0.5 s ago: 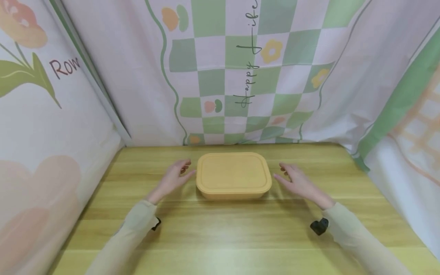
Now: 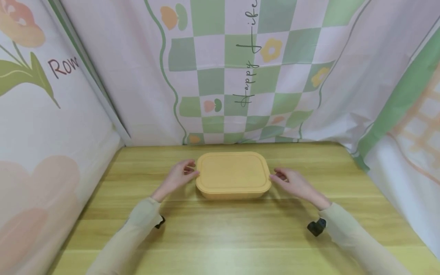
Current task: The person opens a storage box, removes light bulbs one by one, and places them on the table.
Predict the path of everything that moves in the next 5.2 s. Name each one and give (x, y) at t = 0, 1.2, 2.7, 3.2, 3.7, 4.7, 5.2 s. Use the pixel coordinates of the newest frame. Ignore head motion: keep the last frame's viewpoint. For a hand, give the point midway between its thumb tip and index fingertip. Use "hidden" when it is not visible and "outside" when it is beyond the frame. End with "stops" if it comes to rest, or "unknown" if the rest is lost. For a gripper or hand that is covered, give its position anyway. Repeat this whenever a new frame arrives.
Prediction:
yellow plastic box lid: (233, 172) (233, 172) (227, 169) (215, 169) (200, 169) (174, 171) (160, 173)
left hand: (206, 167) (208, 169) (202, 165) (191, 164) (177, 166) (152, 169) (138, 172)
right hand: (281, 172) (277, 174) (271, 173) (260, 176) (244, 176) (217, 179) (203, 181)

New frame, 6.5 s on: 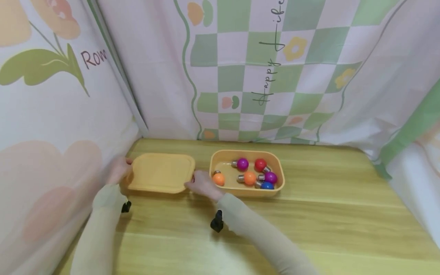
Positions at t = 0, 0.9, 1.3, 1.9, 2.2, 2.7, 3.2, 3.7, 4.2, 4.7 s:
left hand: (140, 169) (140, 167) (141, 170) (141, 170) (141, 170) (146, 161) (170, 157) (193, 160) (210, 166) (221, 165)
right hand: (198, 185) (196, 186) (196, 186) (196, 187) (195, 186) (192, 178) (199, 177) (216, 173) (235, 170) (250, 172)

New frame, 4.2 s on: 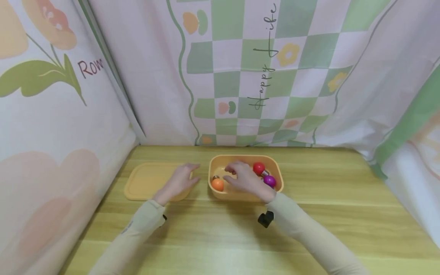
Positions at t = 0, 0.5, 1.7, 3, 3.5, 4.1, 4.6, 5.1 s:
orange light bulb: (247, 183) (247, 183) (246, 182) (247, 180) (253, 175) (266, 167) (279, 162) (291, 163)
left hand: (209, 171) (219, 170) (222, 176) stops
right hand: (233, 174) (249, 176) (257, 181) (257, 178) (262, 175) (277, 169) (289, 163) (301, 163)

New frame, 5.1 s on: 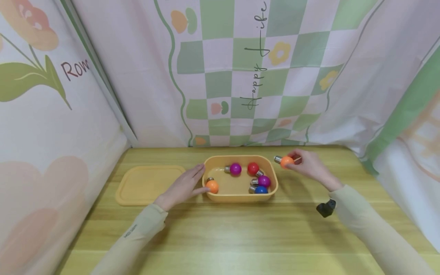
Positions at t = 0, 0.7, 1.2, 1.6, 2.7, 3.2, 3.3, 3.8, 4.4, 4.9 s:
orange light bulb: (285, 162) (289, 168) (288, 171) stops
right hand: (294, 162) (298, 168) (297, 171) (298, 171) (299, 172) (301, 170) (302, 169) (303, 165) (290, 164) (279, 167)

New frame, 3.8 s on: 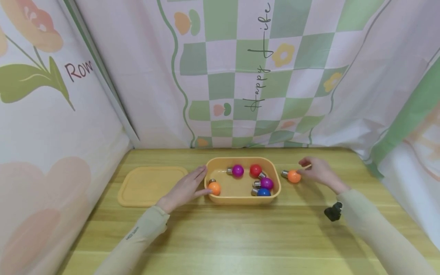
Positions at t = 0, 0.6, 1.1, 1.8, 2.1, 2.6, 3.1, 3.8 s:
right hand: (306, 167) (293, 166) (282, 169) (269, 178) (270, 182) (274, 182) stops

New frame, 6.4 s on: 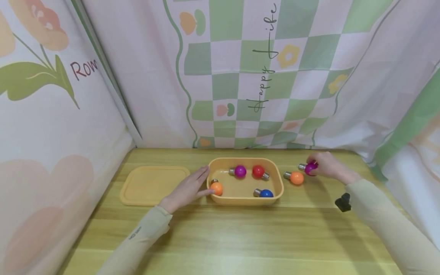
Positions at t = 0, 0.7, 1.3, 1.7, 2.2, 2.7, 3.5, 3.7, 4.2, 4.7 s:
purple light bulb: (310, 169) (309, 172) (309, 174) (309, 176) stops
right hand: (318, 168) (317, 172) (316, 174) (316, 174) (317, 173) (315, 168) (289, 172) (282, 177) (273, 187) (272, 192)

